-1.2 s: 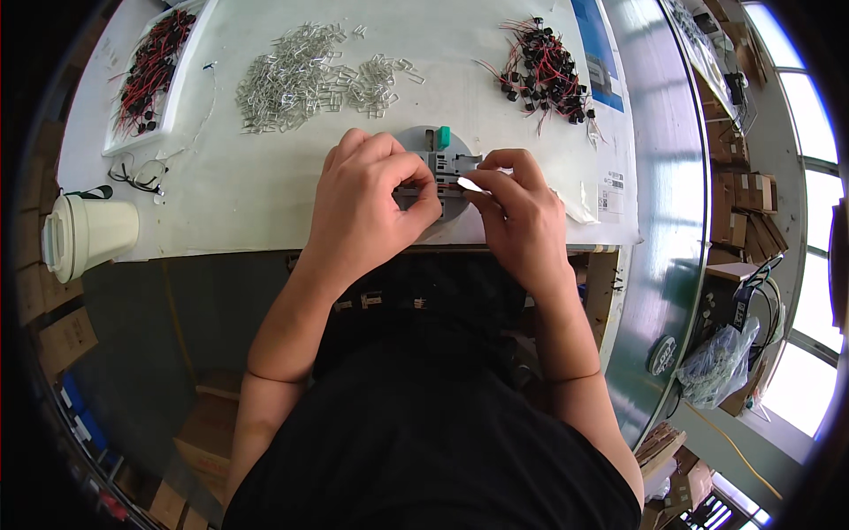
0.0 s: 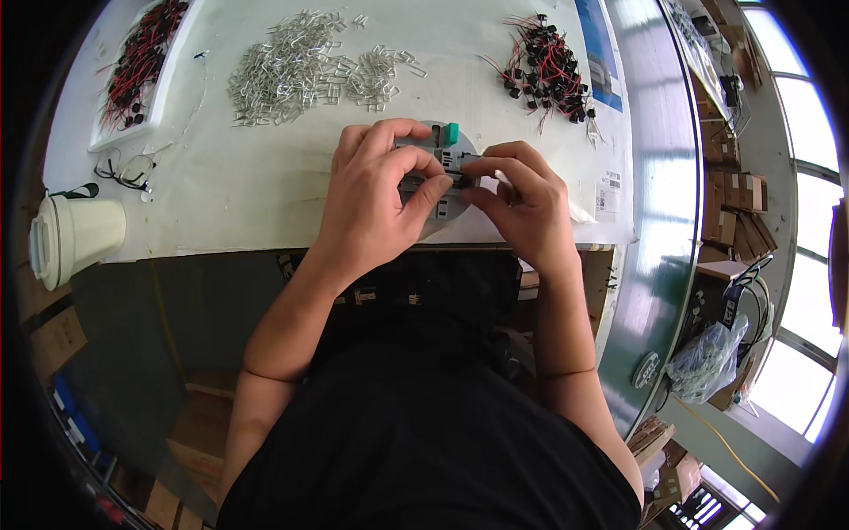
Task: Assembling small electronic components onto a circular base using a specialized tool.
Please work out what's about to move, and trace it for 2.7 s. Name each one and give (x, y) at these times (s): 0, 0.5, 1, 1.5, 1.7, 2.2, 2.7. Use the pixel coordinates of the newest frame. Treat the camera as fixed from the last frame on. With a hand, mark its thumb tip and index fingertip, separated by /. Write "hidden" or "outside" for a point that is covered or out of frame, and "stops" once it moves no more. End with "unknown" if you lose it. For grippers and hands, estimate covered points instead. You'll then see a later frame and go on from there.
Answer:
metal hand tool with flat tip: (511, 187) (527, 194) (534, 202) (490, 184) (479, 186) (557, 172) (504, 158)
small black wired component: (462, 182) (474, 191) (476, 191) (466, 185) (463, 188) (468, 186) hidden
left hand: (441, 183)/(430, 174) (446, 193)/(437, 182) (459, 195)/(455, 189) (435, 182)/(427, 176) (438, 184)/(431, 174) (442, 185)/(437, 172) (449, 201)/(456, 136)
right hand: (470, 193)/(470, 166) (473, 202)/(479, 183) (474, 205)/(482, 184) (478, 193)/(476, 173) (474, 193)/(476, 178) (587, 138)/(522, 164) (534, 145)/(466, 163)

